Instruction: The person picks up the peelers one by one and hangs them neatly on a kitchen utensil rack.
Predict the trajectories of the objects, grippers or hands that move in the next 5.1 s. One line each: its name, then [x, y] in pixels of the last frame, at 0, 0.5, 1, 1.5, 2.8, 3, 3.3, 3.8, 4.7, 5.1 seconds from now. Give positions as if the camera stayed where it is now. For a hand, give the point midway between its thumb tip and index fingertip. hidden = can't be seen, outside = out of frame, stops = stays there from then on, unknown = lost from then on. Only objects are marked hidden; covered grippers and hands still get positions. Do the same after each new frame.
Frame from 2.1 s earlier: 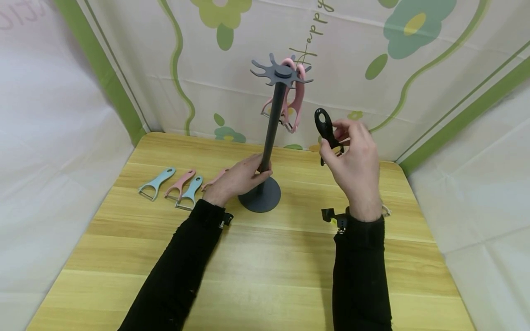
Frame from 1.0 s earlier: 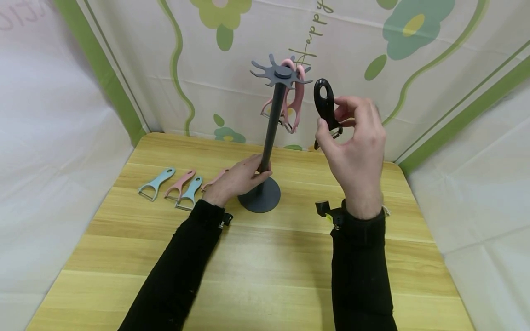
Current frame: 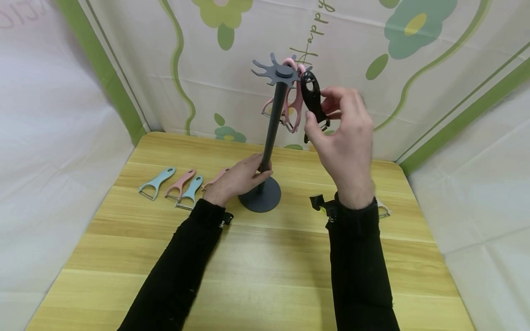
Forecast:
black peeler: [314, 106] [304, 106] [300, 109] stops
right hand: [318, 101] [307, 103] [305, 107] [315, 118] [347, 137] [349, 140] [353, 142] [364, 150] [377, 169] [378, 176]

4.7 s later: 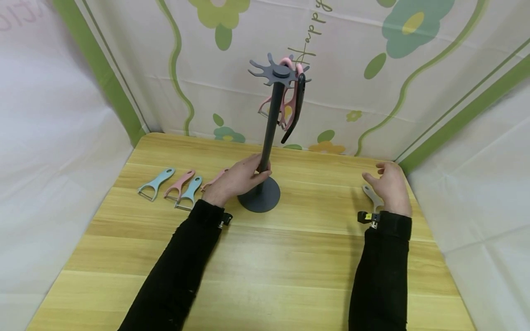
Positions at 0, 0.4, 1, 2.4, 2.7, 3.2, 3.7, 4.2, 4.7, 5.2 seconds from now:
white peeler: [374, 199] [374, 199] [373, 199] [374, 191] [375, 184] [375, 172] [376, 164] [369, 156] [358, 147] [348, 139]
right hand: [375, 169] [377, 176] [377, 185] [377, 185] [378, 179] [377, 168] [379, 159] [372, 151] [361, 142] [351, 135]

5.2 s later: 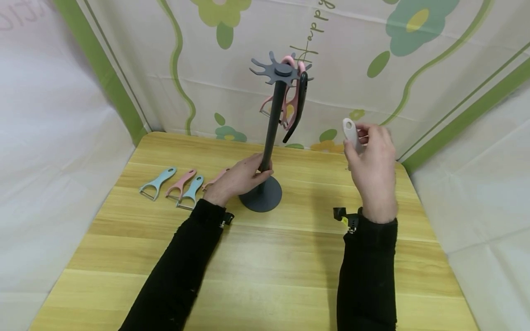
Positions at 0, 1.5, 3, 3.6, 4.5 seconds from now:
white peeler: [352, 139] [334, 121] [297, 111] [289, 111] [285, 112]
right hand: [354, 134] [334, 113] [298, 101] [294, 110] [296, 133]

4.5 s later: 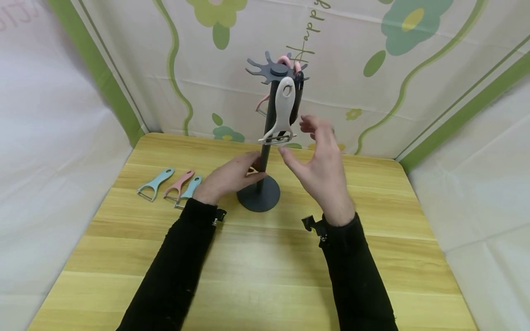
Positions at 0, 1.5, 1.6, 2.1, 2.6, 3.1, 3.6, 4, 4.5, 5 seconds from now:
pink peeler: [216, 181] [216, 181] [216, 181] [221, 180] [221, 178] [224, 163] [226, 151] [224, 145] [223, 136] [220, 125]
left hand: [266, 172] [222, 169] [222, 170] [220, 179] [223, 175] [226, 163] [225, 150] [226, 142] [224, 132] [221, 122]
right hand: [292, 133] [261, 157] stops

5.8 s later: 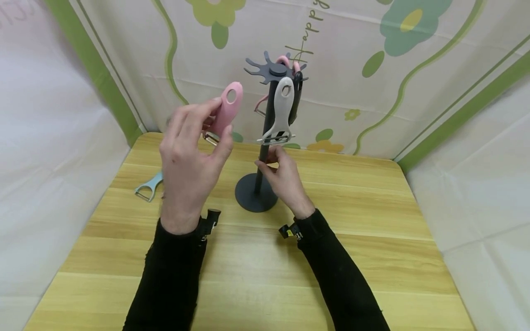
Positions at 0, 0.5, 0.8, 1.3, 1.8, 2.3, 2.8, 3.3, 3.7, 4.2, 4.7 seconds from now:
pink peeler: [224, 115] [239, 112] [251, 110] [254, 109] stops
left hand: [222, 111] [238, 109] [250, 107] [253, 105] [255, 110] [236, 114] [222, 122] [218, 139] [216, 155] [208, 176] [195, 185]

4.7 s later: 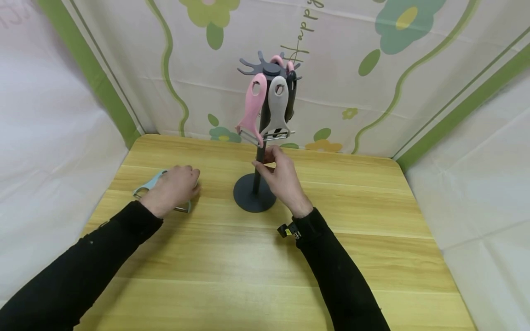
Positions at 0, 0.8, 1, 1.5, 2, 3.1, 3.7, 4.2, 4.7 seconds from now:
light blue peeler: [188, 200] [193, 191] [194, 190] [198, 183] [200, 168] [211, 142] [213, 128] [213, 115] [217, 100]
left hand: [193, 186] [190, 190] [190, 190] [196, 180] [200, 165] [212, 139] [214, 123] [217, 109] [220, 93]

